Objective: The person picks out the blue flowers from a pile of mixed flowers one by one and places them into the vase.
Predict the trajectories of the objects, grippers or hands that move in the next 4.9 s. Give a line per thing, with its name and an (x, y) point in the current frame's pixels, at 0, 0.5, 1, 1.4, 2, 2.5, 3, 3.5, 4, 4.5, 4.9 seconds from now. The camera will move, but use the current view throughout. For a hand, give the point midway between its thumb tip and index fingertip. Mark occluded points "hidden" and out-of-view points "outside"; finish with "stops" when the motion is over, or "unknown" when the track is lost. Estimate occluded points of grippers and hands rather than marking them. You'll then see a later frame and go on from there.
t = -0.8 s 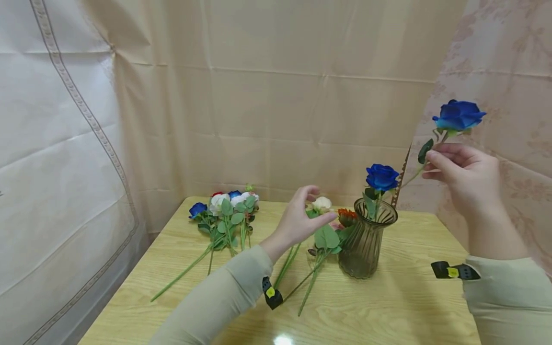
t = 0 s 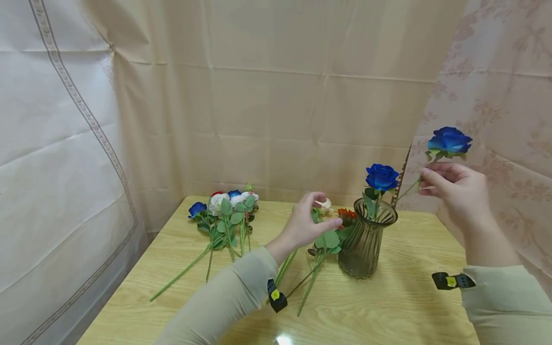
blue rose: (443, 153) (429, 169) (412, 180) (397, 187) (389, 190) (388, 187) (393, 188) (396, 190) stops
left hand: (335, 208) (336, 216) (332, 222) (330, 227) (331, 231) (331, 233) (329, 226) (328, 226) (324, 234) (319, 239) (315, 241)
right hand: (423, 171) (409, 184) (397, 194) (384, 202) (378, 205) (377, 205) (391, 201) (399, 205) (397, 214) (390, 224) (379, 230)

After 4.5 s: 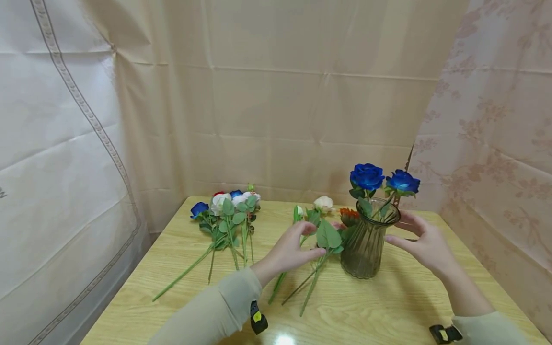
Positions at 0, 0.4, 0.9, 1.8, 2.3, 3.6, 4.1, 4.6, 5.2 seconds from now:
white rose: (229, 220) (229, 220) (229, 220) (229, 220) (229, 220) (229, 220) (229, 220) (229, 220) (225, 209)
left hand: (321, 239) (317, 241) (308, 242) (285, 225) (264, 215) (237, 240) (235, 252) (233, 255) (230, 240)
right hand: (393, 223) (382, 230) (375, 230) (372, 233) stops

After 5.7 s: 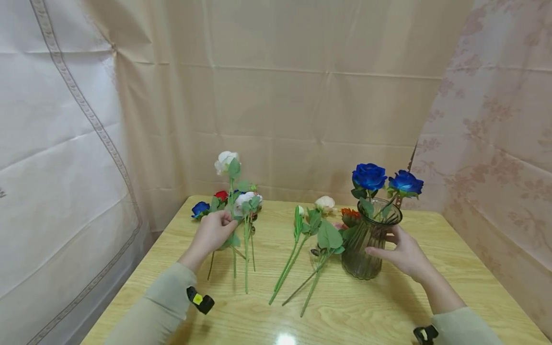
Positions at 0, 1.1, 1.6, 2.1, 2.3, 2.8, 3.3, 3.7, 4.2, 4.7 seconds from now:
white rose: (232, 190) (282, 207) (289, 217) (290, 223) (288, 225) stops
left hand: (236, 224) (276, 239) (279, 250) (282, 258) (282, 259) (282, 253) (282, 229) (269, 214) (258, 213) (252, 221)

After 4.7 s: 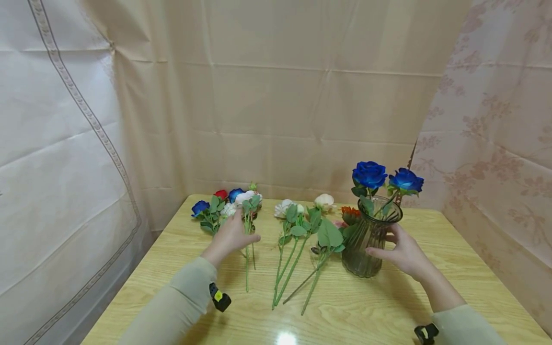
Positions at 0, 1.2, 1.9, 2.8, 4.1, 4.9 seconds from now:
pale lilac flower sprig with green bud: (248, 213) (249, 214) (247, 212) (267, 204) (301, 225) (301, 226)
left hand: (252, 220) (251, 247) (248, 243) (265, 233) (290, 259) (291, 249)

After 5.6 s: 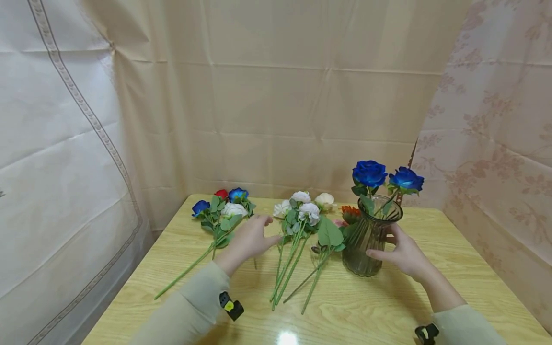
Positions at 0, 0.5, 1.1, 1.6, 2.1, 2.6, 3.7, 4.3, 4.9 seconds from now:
red rose: (222, 195) (222, 195) (222, 195) (222, 195) (222, 195) (221, 195) (217, 176) (233, 161) (255, 163)
left hand: (279, 229) (257, 217) (236, 219) (227, 234) (221, 252) (213, 258) (215, 245) (228, 238) (246, 240)

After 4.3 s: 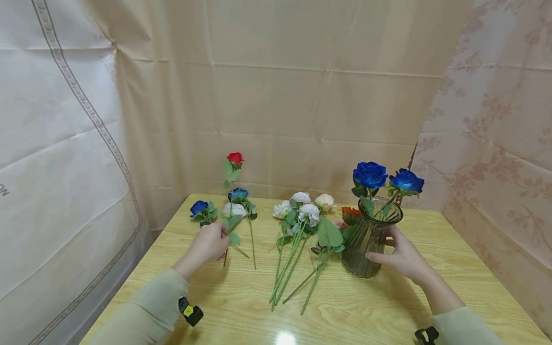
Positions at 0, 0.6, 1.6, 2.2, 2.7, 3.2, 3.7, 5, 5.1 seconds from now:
red rose: (235, 161) (256, 163) (284, 193) (284, 198) (266, 204) stops
left hand: (228, 238) (246, 240) (263, 263) (268, 275) (267, 270) (263, 252) (250, 229) (212, 252) (211, 255)

